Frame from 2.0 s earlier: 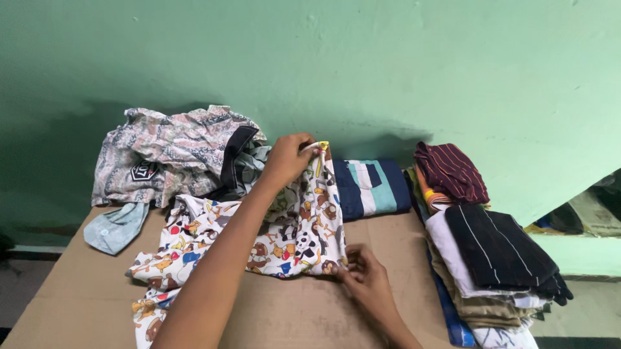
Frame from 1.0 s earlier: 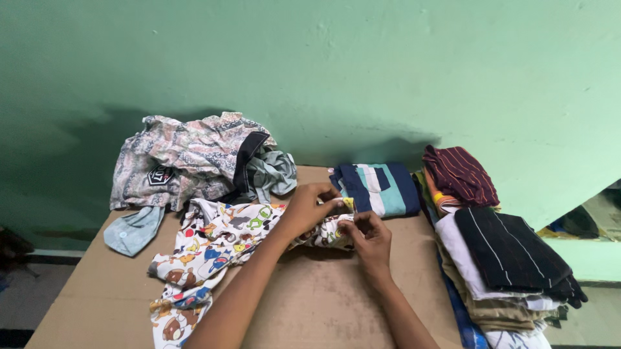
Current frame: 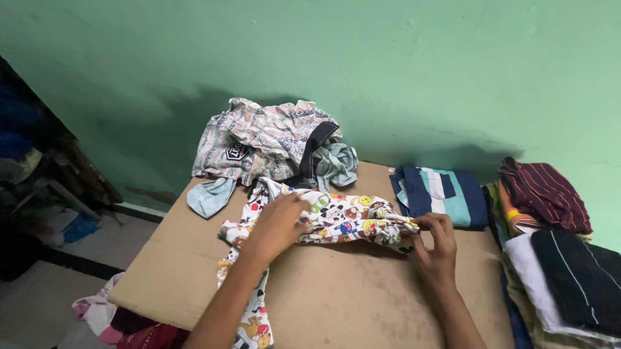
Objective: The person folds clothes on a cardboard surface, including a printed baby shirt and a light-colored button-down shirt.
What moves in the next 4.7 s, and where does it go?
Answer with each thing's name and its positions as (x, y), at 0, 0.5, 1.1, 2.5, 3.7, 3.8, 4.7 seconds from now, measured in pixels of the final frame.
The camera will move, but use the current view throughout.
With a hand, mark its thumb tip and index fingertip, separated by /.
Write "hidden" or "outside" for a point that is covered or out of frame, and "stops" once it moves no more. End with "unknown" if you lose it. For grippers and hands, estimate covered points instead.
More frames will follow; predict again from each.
white cartoon animal print baby shirt: (310, 219) (303, 215) (303, 225) (348, 241) (351, 242) (352, 244) (360, 240)
left hand: (312, 224)/(313, 209) (273, 187)/(271, 176) (291, 251)/(286, 226) (299, 281)/(287, 250) (234, 270)/(237, 248) (232, 257)/(232, 241) (320, 222)/(313, 210)
right hand: (415, 233)/(417, 221) (417, 234)/(417, 220) (413, 243)/(409, 230) (454, 297)/(443, 278) (340, 245)/(330, 229) (346, 246)/(335, 234) (395, 224)/(392, 210)

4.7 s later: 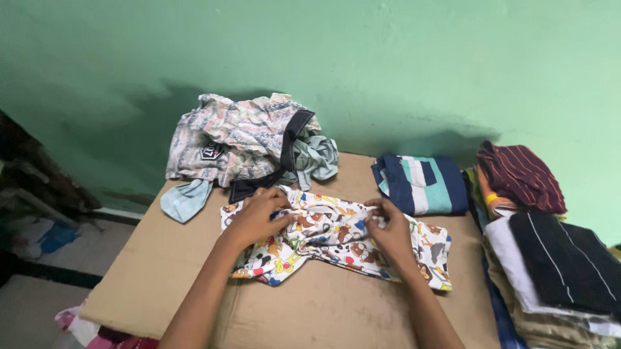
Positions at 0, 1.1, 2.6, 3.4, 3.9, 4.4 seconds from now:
white cartoon animal print baby shirt: (335, 237) (314, 234) (359, 241) (349, 242) (375, 245) (376, 247)
left hand: (293, 221)/(287, 209) (284, 209)/(272, 201) (338, 201)/(329, 189) (268, 213)/(238, 226) (331, 235)/(330, 213) (317, 253)/(317, 210)
right hand: (369, 218)/(366, 204) (371, 273)/(355, 257) (375, 224)/(382, 208) (300, 271)/(325, 235) (299, 284)/(315, 250) (324, 285)/(336, 269)

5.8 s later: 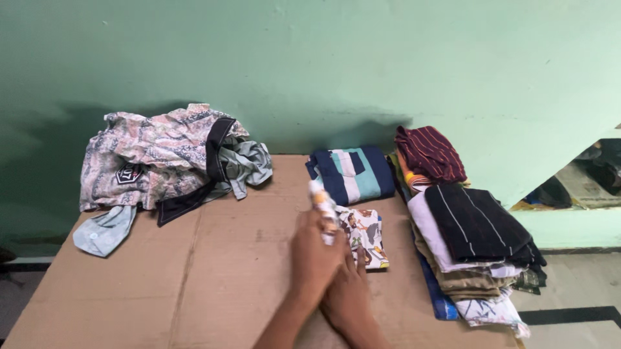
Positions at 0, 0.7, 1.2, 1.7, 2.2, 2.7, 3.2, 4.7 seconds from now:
white cartoon animal print baby shirt: (349, 231) (341, 229) (305, 217) (294, 195) (303, 194) (311, 221) (299, 202) (306, 246)
left hand: (338, 231)/(325, 220) (358, 243)/(360, 214) (329, 239)/(321, 210) (327, 247)/(320, 209) (331, 250)/(327, 219) (342, 261)/(337, 248) (337, 274)/(350, 250) (306, 221)/(302, 221)
right hand: (313, 279)/(328, 244) (318, 283)/(316, 259) (297, 296)/(298, 282) (303, 220)/(300, 195) (309, 210)/(304, 190) (290, 215)/(280, 203) (284, 228)/(270, 214) (328, 232)/(343, 242)

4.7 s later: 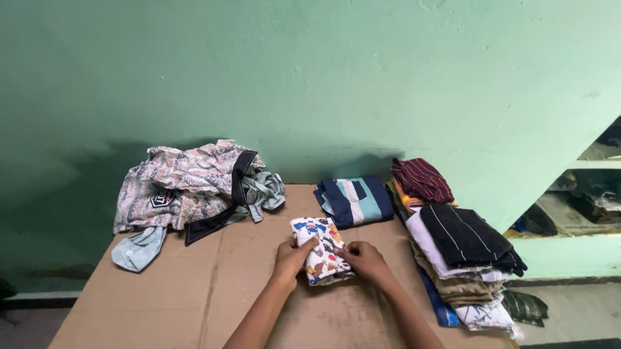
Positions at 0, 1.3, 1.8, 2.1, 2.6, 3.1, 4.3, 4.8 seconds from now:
white cartoon animal print baby shirt: (322, 250) (353, 191) (353, 194) (353, 198) (353, 190) stops
pink and grey patterned shirt with black collar: (186, 186) (186, 186) (186, 186) (186, 186) (186, 186) (229, 134) (290, 239) (308, 224)
left hand: (317, 239)/(312, 241) (292, 225)/(305, 229) (291, 220)/(300, 221) (280, 214)/(291, 215) (270, 223)/(268, 220) (260, 215)/(270, 214) (245, 207)/(237, 198) (236, 204)/(240, 200)
right hand: (335, 251)/(348, 261) (363, 200)/(355, 179) (335, 192)/(344, 178) (333, 195)/(344, 182) (225, 206)/(197, 180) (297, 110)/(302, 87) (311, 241)/(310, 222) (328, 215)/(334, 205)

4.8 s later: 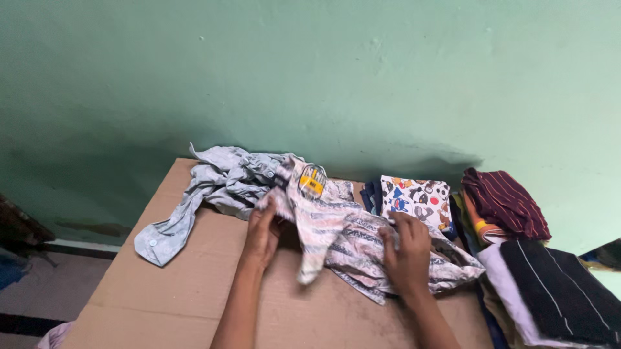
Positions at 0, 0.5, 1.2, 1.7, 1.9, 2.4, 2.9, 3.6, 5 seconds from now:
pink and grey patterned shirt with black collar: (354, 236) (370, 243) (338, 243) (333, 243) (336, 243) (348, 230) (346, 229) (351, 235) (361, 239)
left hand: (272, 199)/(276, 193) (310, 225)/(307, 202) (244, 211)/(244, 196) (234, 205)/(241, 192) (236, 206)/(241, 195) (223, 201)/(244, 202) (264, 219)/(256, 191) (318, 216)/(307, 211) (301, 213)/(295, 202)
right hand: (384, 232)/(390, 220) (322, 268)/(331, 234) (444, 210)/(438, 199) (417, 230)/(431, 208) (434, 228)/(443, 221) (438, 226)/(445, 213) (443, 221)/(437, 214) (418, 235)/(421, 211) (449, 225)/(452, 219)

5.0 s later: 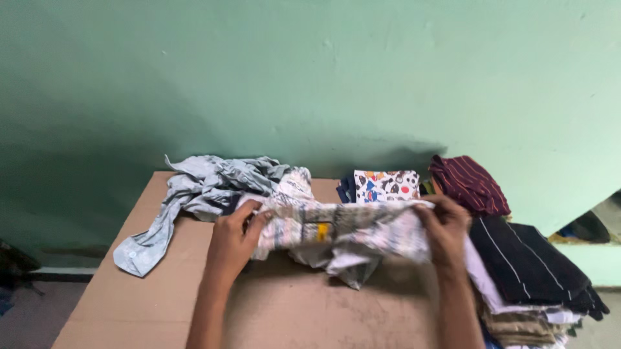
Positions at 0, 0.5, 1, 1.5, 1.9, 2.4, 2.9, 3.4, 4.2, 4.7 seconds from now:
pink and grey patterned shirt with black collar: (332, 228) (327, 272) (319, 269) (319, 271) (319, 274) (304, 277) (301, 275) (305, 277) (312, 273) (316, 269)
left hand: (271, 208)/(265, 199) (272, 211)/(262, 208) (272, 224)/(273, 225) (273, 225)/(272, 206) (269, 237)/(276, 189) (269, 230)/(270, 191) (271, 233)/(273, 224) (274, 241)/(278, 224) (286, 224)/(271, 210) (292, 246)/(289, 222)
right hand: (418, 208)/(421, 202) (394, 205)/(394, 197) (385, 219)/(386, 208) (390, 223)/(392, 214) (390, 231)/(388, 223) (297, 212)/(293, 200) (297, 237)/(285, 220) (295, 246)/(289, 233) (313, 224)/(318, 206) (318, 202)/(326, 185)

